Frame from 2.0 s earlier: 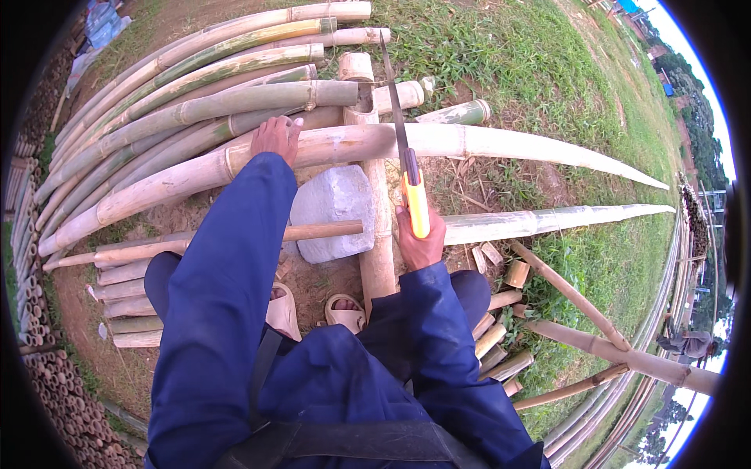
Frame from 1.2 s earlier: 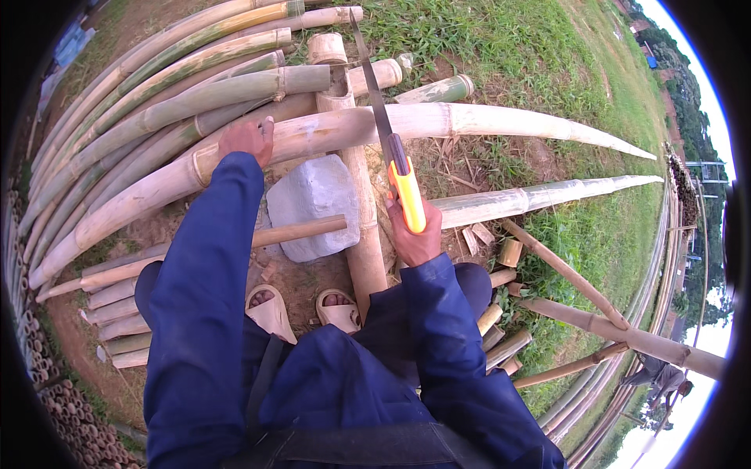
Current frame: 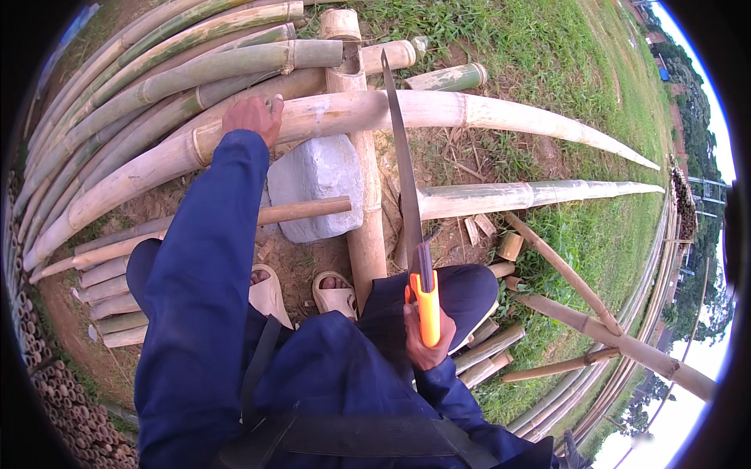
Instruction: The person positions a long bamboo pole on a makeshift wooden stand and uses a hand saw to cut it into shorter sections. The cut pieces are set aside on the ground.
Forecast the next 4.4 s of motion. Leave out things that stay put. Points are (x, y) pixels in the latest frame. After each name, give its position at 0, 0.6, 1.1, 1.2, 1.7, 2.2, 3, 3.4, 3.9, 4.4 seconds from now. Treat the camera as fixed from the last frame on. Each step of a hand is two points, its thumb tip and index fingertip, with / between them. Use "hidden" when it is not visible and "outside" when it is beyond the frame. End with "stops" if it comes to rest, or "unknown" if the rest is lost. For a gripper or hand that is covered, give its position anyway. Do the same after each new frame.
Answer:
hand saw with orange handle: (414, 229) (412, 185) (422, 173) (412, 126) (408, 131) (408, 163) (404, 137) (402, 132) stops
thin bamboo measuring stick: (147, 243) (147, 243) (147, 243) (147, 243) (147, 243) (147, 243) (168, 240) (161, 269) (129, 302) (129, 302)
left hand: (279, 97)/(262, 109) (277, 97)/(261, 111) (291, 99)/(276, 112) (291, 99)/(274, 112) (279, 98)/(263, 111) (281, 98)/(263, 110) (267, 203)/(253, 187) (255, 251)/(235, 238) (176, 179)/(209, 174) (217, 161)/(240, 131)
right hand: (405, 294)/(411, 275) (415, 254)/(417, 243) (431, 252)/(428, 247) (416, 204)/(412, 206) (403, 211)/(405, 207) (402, 241)/(403, 233) (405, 200)/(409, 208) (411, 196)/(410, 201) (409, 196)/(410, 204) (414, 205)/(415, 206)

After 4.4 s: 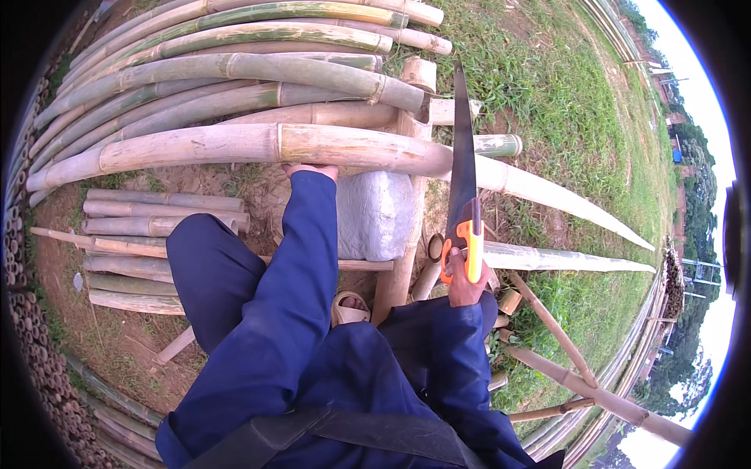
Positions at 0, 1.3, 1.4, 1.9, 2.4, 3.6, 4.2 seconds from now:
hand saw with orange handle: (464, 188) (465, 254) (464, 254) (469, 254) (477, 253) (468, 257) (459, 275)
long pale bamboo pole: (387, 151) (397, 201) (395, 200) (396, 198) (408, 191) (397, 190) (387, 191)
left hand: (276, 158)/(303, 137) (351, 227)/(349, 215) (384, 231)/(374, 201) (359, 230)/(361, 177) (357, 211)/(360, 173) (350, 212)/(355, 173) (343, 208)/(353, 168)
right hand: (454, 249)/(454, 250) (444, 315)/(447, 305) (446, 312)/(449, 304) (453, 310)/(454, 305) (464, 297)/(464, 291) (443, 312)/(445, 306) (439, 336)/(441, 334)

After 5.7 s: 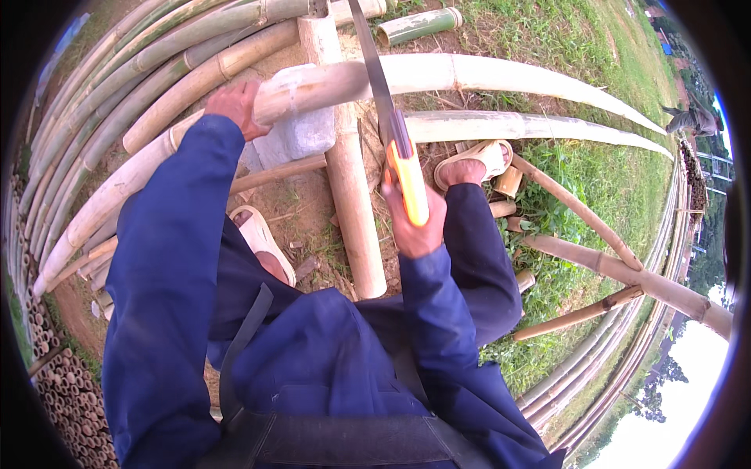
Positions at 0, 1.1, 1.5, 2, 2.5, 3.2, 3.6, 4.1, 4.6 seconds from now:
hand saw with orange handle: (392, 120) (399, 163) (387, 86) (393, 106) (387, 93) (410, 223) (400, 179) stops
right hand: (389, 198)/(394, 199) (399, 248)/(402, 244) (388, 164)/(394, 168) (393, 184)/(397, 186) (384, 168)/(388, 165) (417, 301)/(419, 292) (403, 251)/(407, 241) (403, 262)/(410, 246) (400, 263)/(406, 246)

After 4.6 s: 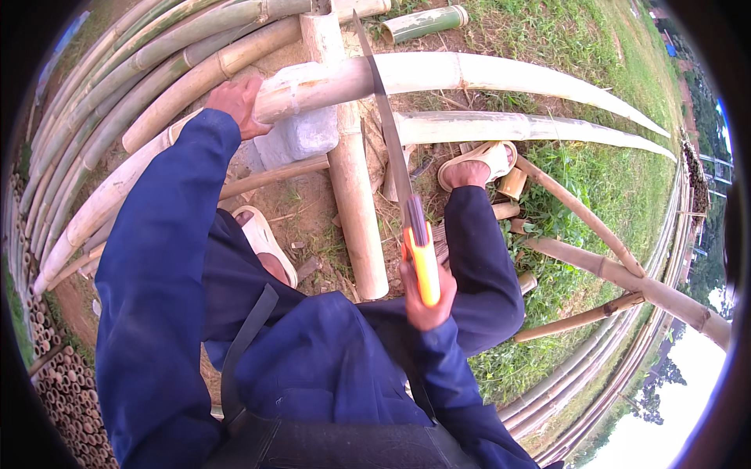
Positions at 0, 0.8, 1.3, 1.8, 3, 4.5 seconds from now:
hand saw with orange handle: (404, 188) (394, 106) (391, 86) (394, 93) (398, 161) (386, 105)
right hand: (403, 268)/(410, 250) (394, 175)/(398, 178) (390, 152)/(395, 153) (394, 159)/(399, 160) (401, 234)/(406, 227) (387, 171)/(393, 173)

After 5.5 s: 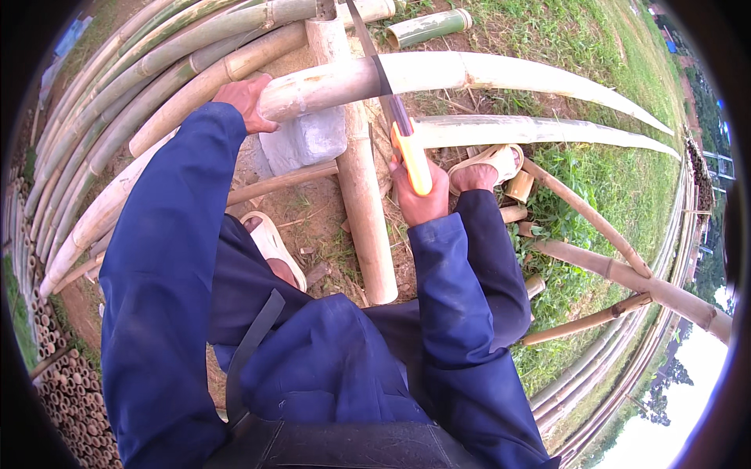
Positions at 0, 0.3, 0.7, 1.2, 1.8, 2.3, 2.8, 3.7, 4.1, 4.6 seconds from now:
hand saw with orange handle: (393, 100) (411, 203) (415, 225) (407, 197) (412, 215) (410, 218) (405, 223) (394, 141) (389, 88) (389, 85)
long pale bamboo pole: (315, 88) (303, 89) (302, 91) (314, 103) (309, 102) (309, 101) (307, 99) (311, 100) (319, 98) (320, 97)
right hand: (395, 170)/(396, 166) (413, 269)/(418, 252) (414, 293)/(418, 278) (412, 276)/(419, 255) (420, 299)/(426, 276) (413, 298)/(418, 279) (405, 296)/(413, 274) (400, 211)/(401, 208) (390, 147)/(392, 146) (388, 144)/(397, 149)

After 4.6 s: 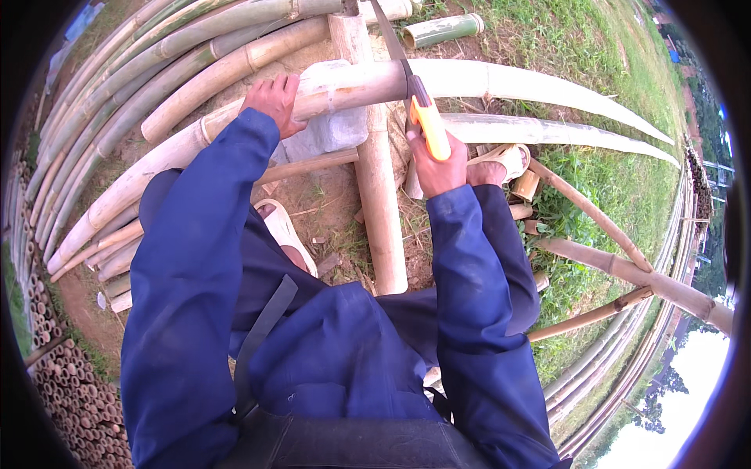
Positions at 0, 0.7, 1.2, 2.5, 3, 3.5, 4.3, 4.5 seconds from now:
hand saw with orange handle: (414, 80) (424, 199) (427, 198) (414, 102) (420, 218) (436, 226) (456, 193) (460, 191)
long pale bamboo pole: (343, 88) (333, 90) (336, 90) (339, 89) (332, 92) (329, 92) (327, 96) (322, 102)
left hand: (299, 121)/(293, 79) (290, 124)/(286, 82) (292, 125)/(288, 81) (296, 123)/(294, 76) (291, 121)/(288, 77) (288, 121)/(287, 78) (273, 128)/(274, 84) (270, 137)/(275, 106)
right hand: (411, 135)/(418, 140) (422, 261)/(427, 244) (427, 262)/(431, 252) (411, 157)/(414, 156) (420, 287)/(425, 285) (435, 302)/(441, 303) (449, 271)/(455, 252) (450, 266)/(456, 244)

